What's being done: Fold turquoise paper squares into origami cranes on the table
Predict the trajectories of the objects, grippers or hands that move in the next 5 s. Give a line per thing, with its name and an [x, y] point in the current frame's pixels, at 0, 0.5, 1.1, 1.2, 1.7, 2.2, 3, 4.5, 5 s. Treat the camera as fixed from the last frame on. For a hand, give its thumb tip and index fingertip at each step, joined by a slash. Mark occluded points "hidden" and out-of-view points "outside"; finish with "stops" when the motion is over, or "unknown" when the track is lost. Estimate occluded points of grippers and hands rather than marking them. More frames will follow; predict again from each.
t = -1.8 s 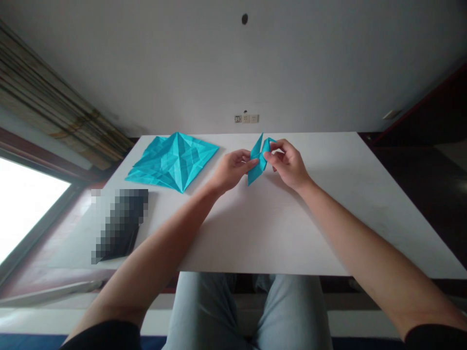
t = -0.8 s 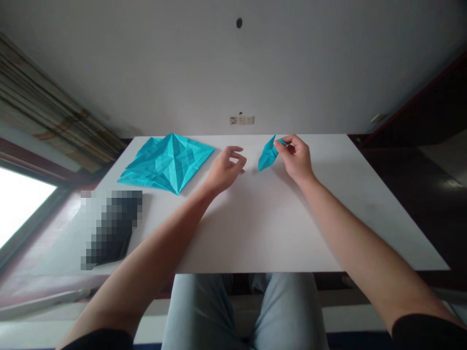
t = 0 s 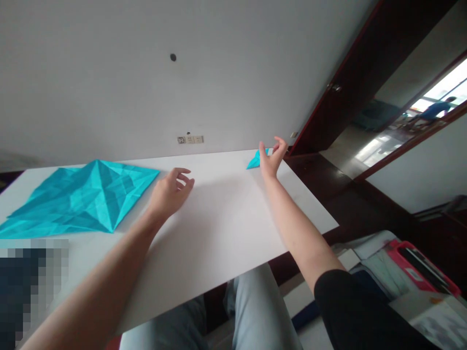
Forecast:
turquoise paper square: [95, 196] [95, 196] [98, 179] [91, 156] [189, 182] [194, 191] [201, 204] [197, 204] [199, 198]
left hand: [194, 181]/[190, 175] [162, 187]/[143, 176] [97, 184]/[103, 182] [90, 169]/[90, 171] [164, 179]/[152, 187] [162, 181]/[161, 175] [171, 188]/[174, 177] [179, 211]/[162, 202] [169, 185]/[161, 196]
right hand: [263, 143]/[272, 136] [207, 192]/[208, 192] [207, 187]/[209, 186] [207, 184]/[209, 183] [216, 177]/[220, 161] [215, 177]/[215, 168] [216, 183]/[216, 182] [214, 187]/[217, 173] [222, 181]/[224, 172]

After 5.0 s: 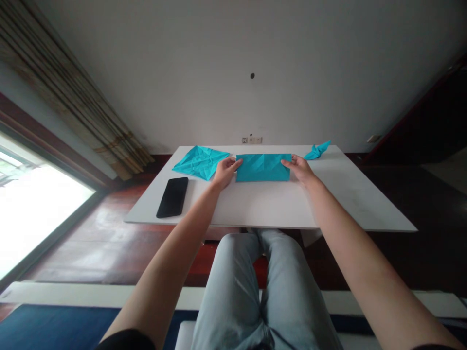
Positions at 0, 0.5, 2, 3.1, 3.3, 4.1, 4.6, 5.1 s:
left hand: [244, 158]/[237, 166] [238, 147]/[234, 151] [256, 151]/[252, 151] [257, 170]/[258, 166] [257, 176]/[259, 168] [259, 176]/[261, 169] [261, 161]/[257, 164] [258, 163]/[255, 160]
right hand: [280, 161]/[281, 158] [283, 157]/[283, 159] [268, 153]/[270, 155] [266, 169]/[265, 165] [267, 171]/[264, 166] [270, 165]/[268, 166] [264, 175]/[264, 165] [273, 157]/[277, 156]

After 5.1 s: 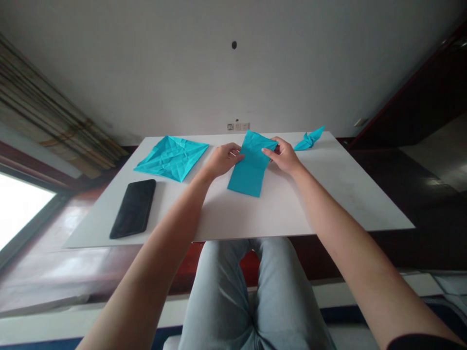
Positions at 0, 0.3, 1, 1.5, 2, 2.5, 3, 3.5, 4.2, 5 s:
turquoise paper square: [252, 164] [249, 165] [256, 160] [252, 142] [248, 157] [245, 157] [246, 158] [249, 160] [247, 133] [254, 162]
left hand: [244, 156]/[241, 153] [242, 154]/[241, 148] [248, 164]/[245, 149] [231, 148]/[238, 143] [245, 168]/[245, 165] [245, 164]/[244, 154] [243, 169]/[234, 151] [245, 172]/[231, 148] [241, 144]/[236, 144] [245, 168]/[244, 169]
right hand: [261, 149]/[265, 148] [263, 147]/[269, 140] [271, 138]/[272, 131] [267, 148]/[269, 144] [258, 164]/[262, 165] [254, 163]/[251, 157] [264, 154]/[264, 147] unknown

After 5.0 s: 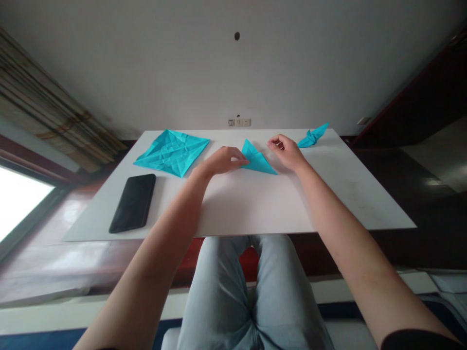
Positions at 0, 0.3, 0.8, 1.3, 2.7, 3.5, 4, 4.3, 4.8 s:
turquoise paper square: [255, 158] [253, 157] [254, 157] [251, 156] [257, 173] [255, 169] [257, 168] stops
left hand: [247, 164]/[246, 165] [248, 164]/[246, 158] [241, 165]/[238, 157] [241, 164]/[235, 157] [246, 165]/[256, 166] [249, 173]/[251, 166] [250, 166]/[247, 164] [244, 167]/[243, 164] [247, 172]/[251, 166]
right hand: [265, 143]/[267, 145] [256, 157]/[254, 150] [265, 154]/[265, 151] [255, 158]/[260, 156] [261, 158]/[262, 154] [258, 169]/[256, 162] [259, 163]/[265, 164] [265, 168]/[265, 164] [267, 168]/[262, 165]

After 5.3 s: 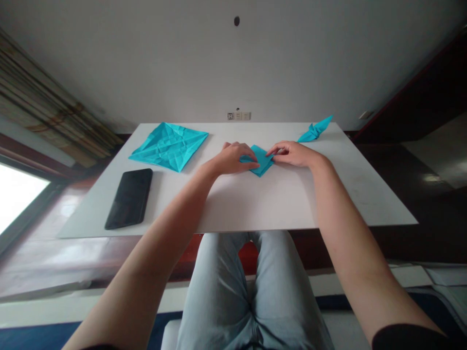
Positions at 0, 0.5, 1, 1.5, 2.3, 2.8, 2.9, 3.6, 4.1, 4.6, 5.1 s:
left hand: [255, 166]/[256, 163] [251, 166]/[259, 165] [257, 168]/[254, 160] [248, 163]/[239, 153] [249, 154]/[250, 146] [255, 163]/[254, 155] [256, 164]/[254, 154] [259, 173]/[246, 150] [256, 147]/[249, 149] [252, 141]/[253, 142] [257, 145]/[256, 145]
right hand: [270, 161]/[266, 158] [266, 158]/[263, 150] [258, 161]/[260, 156] [258, 169]/[252, 157] [258, 165]/[253, 157] [261, 163]/[259, 158] [260, 163]/[258, 157] [260, 158]/[267, 151] [259, 148]/[265, 138] [265, 143]/[263, 144] [260, 143]/[261, 140]

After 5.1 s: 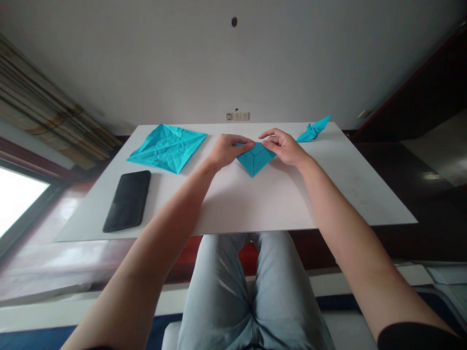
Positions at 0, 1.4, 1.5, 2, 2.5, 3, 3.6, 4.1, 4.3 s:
turquoise paper square: [255, 157] [249, 166] [250, 166] [251, 165] [254, 157] stops
left hand: [256, 145]/[254, 146] [245, 163]/[241, 154] [244, 167]/[243, 152] [249, 166]/[243, 160] [251, 160]/[244, 153] [248, 156]/[243, 157] [244, 151]/[251, 141] [251, 168]/[256, 140] [252, 168]/[258, 146]
right hand: [258, 143]/[260, 140] [255, 167]/[261, 163] [257, 171]/[259, 163] [259, 167]/[262, 161] [257, 154]/[263, 149] [258, 153]/[260, 149] [261, 155]/[259, 145] [265, 147]/[262, 144] [262, 153]/[261, 146]

